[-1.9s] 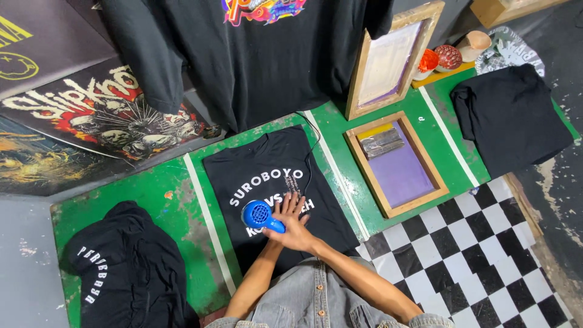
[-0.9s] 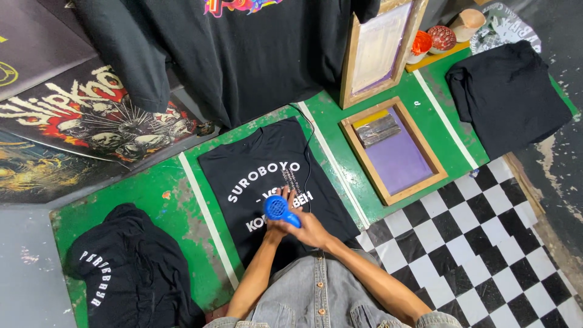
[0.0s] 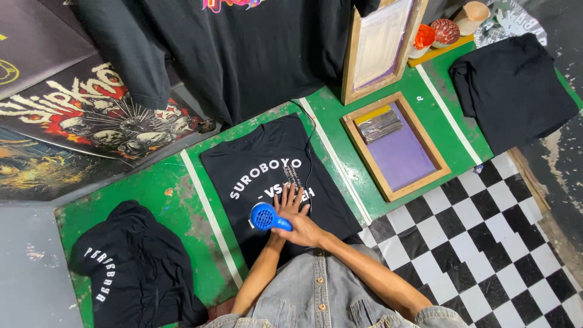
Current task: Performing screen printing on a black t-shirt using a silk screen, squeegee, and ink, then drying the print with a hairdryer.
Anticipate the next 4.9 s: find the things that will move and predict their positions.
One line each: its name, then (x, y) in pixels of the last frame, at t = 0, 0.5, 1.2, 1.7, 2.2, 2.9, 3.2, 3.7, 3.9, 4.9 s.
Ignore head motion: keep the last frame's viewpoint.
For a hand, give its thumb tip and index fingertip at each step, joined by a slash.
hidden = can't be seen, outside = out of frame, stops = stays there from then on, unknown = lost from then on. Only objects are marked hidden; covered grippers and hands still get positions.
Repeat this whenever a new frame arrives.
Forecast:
blue hair dryer: (265, 218) (338, 178) (290, 205) (302, 200) (304, 197) (281, 204) (286, 198) (356, 165) (294, 196) (289, 205)
left hand: (309, 207)/(302, 188) (273, 216)/(264, 200) (290, 221)/(284, 209) (283, 231)/(274, 216) (289, 231)/(284, 212) (304, 228)/(299, 216) (295, 227)/(287, 214) (266, 222)/(257, 203) (300, 228)/(293, 208) (297, 229)/(289, 211)
right hand: (272, 231)/(277, 225) (331, 191)/(338, 192) (295, 221)/(297, 213) (299, 215)/(303, 214) (303, 213)/(308, 211) (285, 219)/(288, 214) (293, 216)/(293, 208) (348, 179)/(353, 186) (296, 213)/(300, 209) (292, 219)/(299, 218)

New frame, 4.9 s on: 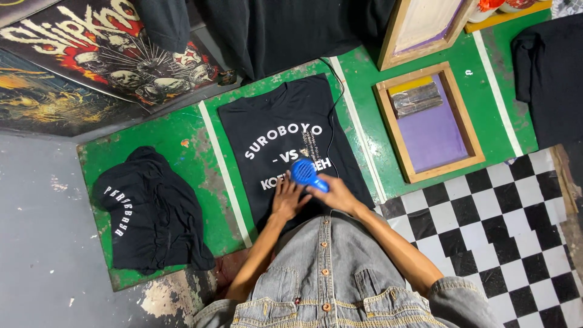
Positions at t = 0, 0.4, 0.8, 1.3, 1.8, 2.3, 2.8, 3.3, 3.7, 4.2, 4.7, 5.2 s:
blue hair dryer: (305, 173) (361, 143) (339, 150) (299, 173) (346, 145) (339, 152) (324, 144) (318, 155) (362, 130) (295, 157) (389, 116) (263, 167)
left hand: (310, 197)/(305, 177) (284, 189)/(278, 170) (293, 187)/(283, 168) (300, 191)/(291, 175) (304, 193)/(296, 173) (302, 188)/(299, 170) (311, 180)/(311, 163) (309, 187)/(305, 172) (287, 179)/(279, 161) (307, 174)/(304, 156) (271, 172)/(259, 155) (306, 163)/(296, 141)
right hand: (306, 188)/(313, 188) (349, 156)/(353, 163) (330, 163)/(336, 169) (304, 190)/(309, 187) (336, 161)/(342, 167) (334, 167)/(340, 173) (328, 156)/(332, 158) (316, 173)/(321, 169) (351, 145)/(355, 148) (300, 176)/(304, 168) (375, 131)/(376, 138) (272, 182)/(278, 179)

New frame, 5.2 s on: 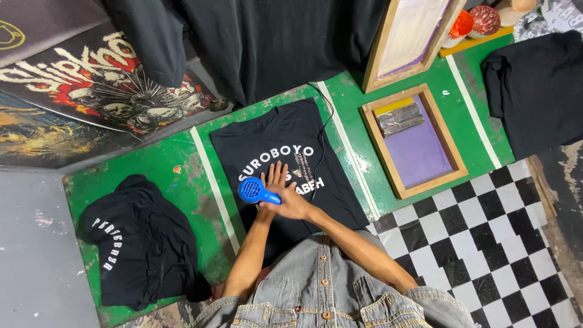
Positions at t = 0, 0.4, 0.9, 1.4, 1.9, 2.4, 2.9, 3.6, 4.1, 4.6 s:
blue hair dryer: (254, 191) (342, 144) (271, 167) (300, 160) (342, 142) (259, 194) (358, 144) (287, 176) (334, 144) (249, 197)
left hand: (295, 184)/(285, 164) (260, 187)/(249, 170) (290, 183)/(284, 168) (273, 180)/(266, 163) (271, 178)/(260, 163) (296, 187)/(290, 165) (259, 179)/(249, 163) (285, 180)/(280, 162) (268, 174)/(257, 159) (308, 181)/(303, 162)
right hand: (263, 205)/(269, 202) (330, 157)/(335, 166) (272, 186)/(276, 183) (293, 178)/(299, 179) (330, 155)/(333, 163) (265, 210)/(271, 207) (347, 158)/(349, 165) (287, 194)/(293, 193) (324, 160)/(327, 168) (277, 197)/(278, 185)

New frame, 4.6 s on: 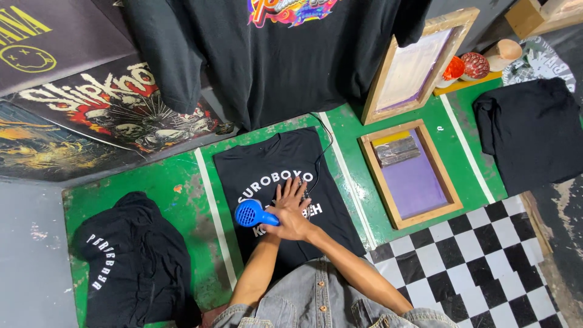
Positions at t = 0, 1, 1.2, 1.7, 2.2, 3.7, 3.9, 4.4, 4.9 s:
blue hair dryer: (251, 214) (287, 191) (306, 181) (362, 167) (288, 198) (329, 171) (362, 167) (314, 181) (302, 186)
left hand: (309, 200)/(304, 181) (279, 186)/(294, 174) (299, 196)/(293, 182) (279, 190)/(272, 175) (314, 192)/(311, 173) (299, 196)/(293, 180) (283, 196)/(276, 180) (303, 198)/(296, 181) (298, 194)/(291, 177)
right hand: (279, 214)/(281, 203) (288, 208)/(295, 206) (302, 199)/(307, 199) (353, 178)/(353, 188) (286, 214)/(291, 215) (323, 186)/(326, 189) (356, 179)/(358, 186) (309, 196)/(313, 199) (300, 203)/(301, 201)

